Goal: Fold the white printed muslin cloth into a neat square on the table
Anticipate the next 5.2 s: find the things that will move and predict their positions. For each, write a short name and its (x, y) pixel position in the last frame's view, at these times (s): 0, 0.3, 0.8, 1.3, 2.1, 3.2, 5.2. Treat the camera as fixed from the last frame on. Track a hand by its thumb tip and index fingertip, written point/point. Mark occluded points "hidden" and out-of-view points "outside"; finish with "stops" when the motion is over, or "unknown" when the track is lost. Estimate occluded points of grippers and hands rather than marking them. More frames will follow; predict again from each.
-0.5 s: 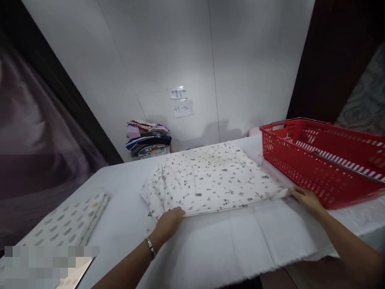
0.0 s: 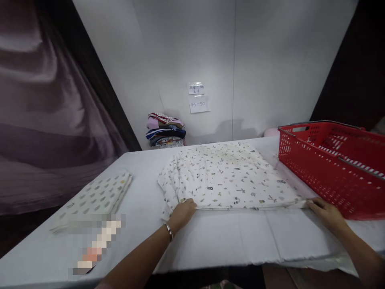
white printed muslin cloth: (226, 177) (222, 179) (226, 180) (221, 182) (209, 185) (215, 183) (217, 182)
left hand: (195, 209)/(194, 214) (196, 210)/(195, 214) (196, 212)/(198, 212) (149, 193)/(155, 196) (126, 189)/(135, 194) (155, 168)/(157, 169) (183, 155)/(185, 155)
right hand: (308, 202)/(306, 204) (281, 207)/(274, 199) (205, 209)/(200, 205) (208, 208)/(202, 205) (189, 224)/(187, 212) (156, 232)/(159, 229) (151, 241)/(151, 242)

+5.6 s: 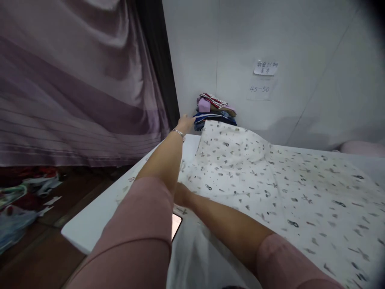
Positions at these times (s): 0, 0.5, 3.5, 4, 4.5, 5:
white printed muslin cloth: (274, 189) (271, 207) (240, 201) (258, 204) (281, 200) (284, 221)
smartphone with lit screen: (175, 226) (175, 226) (91, 225) stops
left hand: (194, 118)/(190, 116) (176, 175)/(177, 179) (115, 223)/(111, 213) (182, 213)/(181, 211) (176, 203)/(178, 202) (158, 217)/(161, 218)
right hand: (166, 190)/(164, 191) (203, 232)/(194, 229) unknown

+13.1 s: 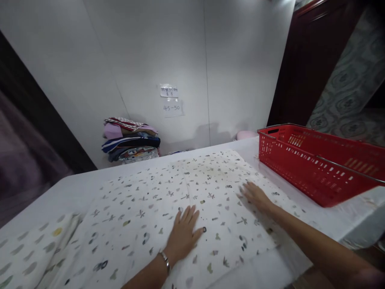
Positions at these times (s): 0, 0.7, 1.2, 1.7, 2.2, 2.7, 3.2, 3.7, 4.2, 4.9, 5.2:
white printed muslin cloth: (186, 210) (186, 199) (187, 200) (189, 203) (186, 206) (186, 206) (186, 206) (186, 206) (186, 206) (200, 201) (199, 202)
left hand: (201, 231)/(201, 212) (199, 237)/(201, 213) (200, 232)/(202, 211) (200, 233)/(202, 212) (200, 233)/(201, 212) (201, 234)/(201, 211) (200, 232)/(201, 212) (205, 228)/(200, 211) (191, 277)/(180, 250) outside outside
right hand: (243, 191)/(243, 184) (237, 161)/(241, 161) (224, 160)/(222, 153) (232, 154)/(231, 154) (228, 161)/(230, 158) (232, 158)/(235, 155) (235, 164)/(237, 163) (288, 211)/(283, 200) (286, 233)/(279, 217) (250, 248)/(242, 229) (216, 269)/(211, 246)

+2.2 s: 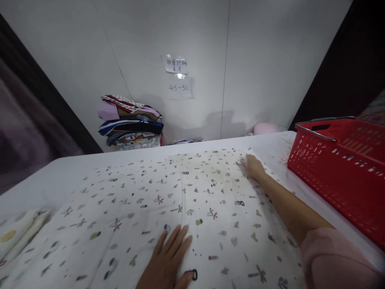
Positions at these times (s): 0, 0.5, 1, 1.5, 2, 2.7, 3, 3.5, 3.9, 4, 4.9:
white printed muslin cloth: (182, 209) (182, 209) (182, 209) (182, 209) (182, 209) (198, 208) (197, 207) (212, 213) (228, 217) (229, 218) (233, 210)
left hand: (188, 271)/(193, 240) (189, 272)/(194, 237) (188, 273)/(193, 240) (194, 275)/(193, 237) outside outside outside outside outside outside (157, 206)/(155, 195)
right hand: (241, 162)/(243, 157) (246, 158)/(250, 154) (249, 167)/(252, 166) (331, 259)/(321, 236) outside/(321, 276) outside/(252, 277) outside outside outside outside unknown

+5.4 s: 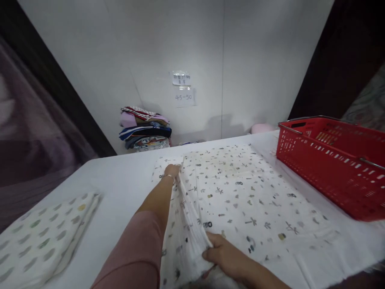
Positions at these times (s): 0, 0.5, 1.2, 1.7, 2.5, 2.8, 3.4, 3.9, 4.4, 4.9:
white printed muslin cloth: (235, 201) (252, 199) (252, 198) (246, 192) (258, 203) (261, 212) (255, 213) (254, 209) (245, 215) (218, 253)
left hand: (178, 168)/(178, 168) (261, 148)/(259, 151) (214, 222)/(215, 211) (231, 266)/(228, 244) (211, 254)/(214, 243) (206, 260)/(210, 250) (204, 265)/(206, 266) (202, 270)/(208, 268) (154, 219)/(160, 215) outside
right hand: (205, 261)/(192, 247) (313, 217)/(305, 209) (311, 168)/(307, 159) (323, 212)/(321, 202) (331, 221)/(331, 215) unknown

